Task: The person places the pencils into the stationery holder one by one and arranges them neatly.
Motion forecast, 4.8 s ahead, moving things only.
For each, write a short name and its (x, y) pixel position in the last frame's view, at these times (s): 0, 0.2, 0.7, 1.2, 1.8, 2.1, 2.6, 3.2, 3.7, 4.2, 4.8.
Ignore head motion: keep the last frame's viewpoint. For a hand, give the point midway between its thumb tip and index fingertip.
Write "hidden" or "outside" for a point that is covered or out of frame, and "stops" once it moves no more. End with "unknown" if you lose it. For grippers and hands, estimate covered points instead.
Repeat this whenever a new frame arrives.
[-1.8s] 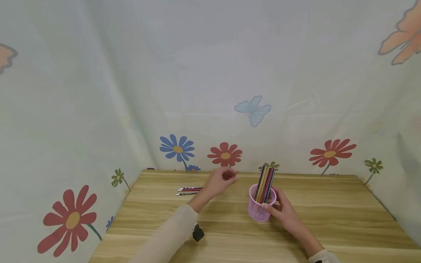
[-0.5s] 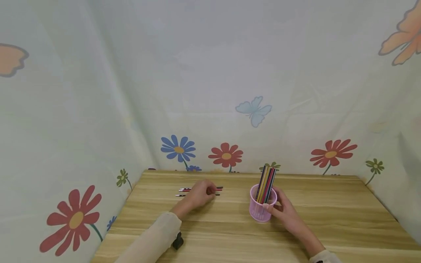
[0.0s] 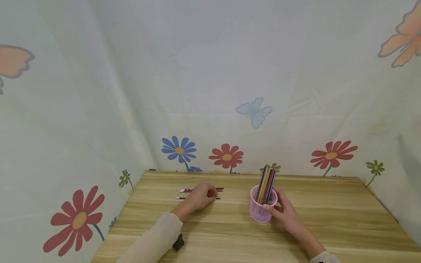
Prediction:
black pencil: (198, 198) (198, 199) (200, 201) (206, 198) (227, 193) (239, 190) (259, 183) (260, 179) (261, 188) stops
left hand: (212, 195) (212, 195) (213, 194) (217, 183) (234, 178) (243, 176) (258, 165) (257, 159) (260, 169) (259, 173) (242, 180)

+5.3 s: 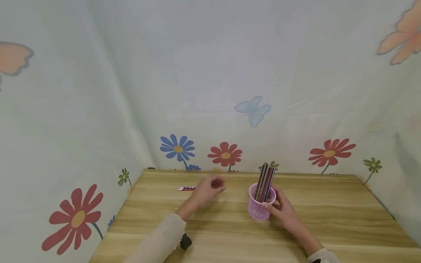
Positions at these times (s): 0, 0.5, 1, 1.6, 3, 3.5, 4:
red pencil: (200, 190) (200, 190) (200, 190) (200, 193) (203, 209) (219, 206) (234, 195)
left hand: (221, 184) (211, 187) (213, 187) (214, 192) (218, 200) (231, 196) (242, 184)

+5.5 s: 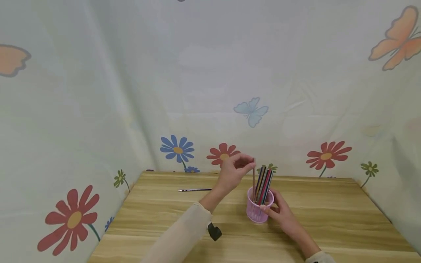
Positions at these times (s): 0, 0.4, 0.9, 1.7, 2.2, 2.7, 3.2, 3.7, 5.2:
red pencil: (254, 180) (256, 191) (257, 190) (258, 191) hidden hidden hidden hidden hidden
left hand: (249, 162) (256, 171) (257, 173) (234, 178) (216, 178) (213, 185) (213, 192) stops

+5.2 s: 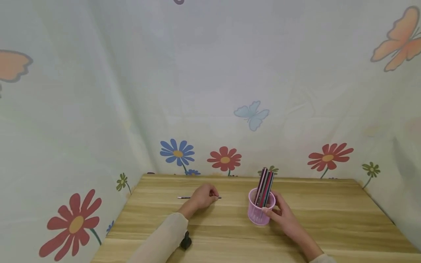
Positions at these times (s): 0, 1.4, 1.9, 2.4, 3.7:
dark blue pencil: (199, 197) (240, 191) (253, 185) (259, 183) (260, 189)
left hand: (213, 195) (245, 178) (253, 170) (257, 163) (258, 173)

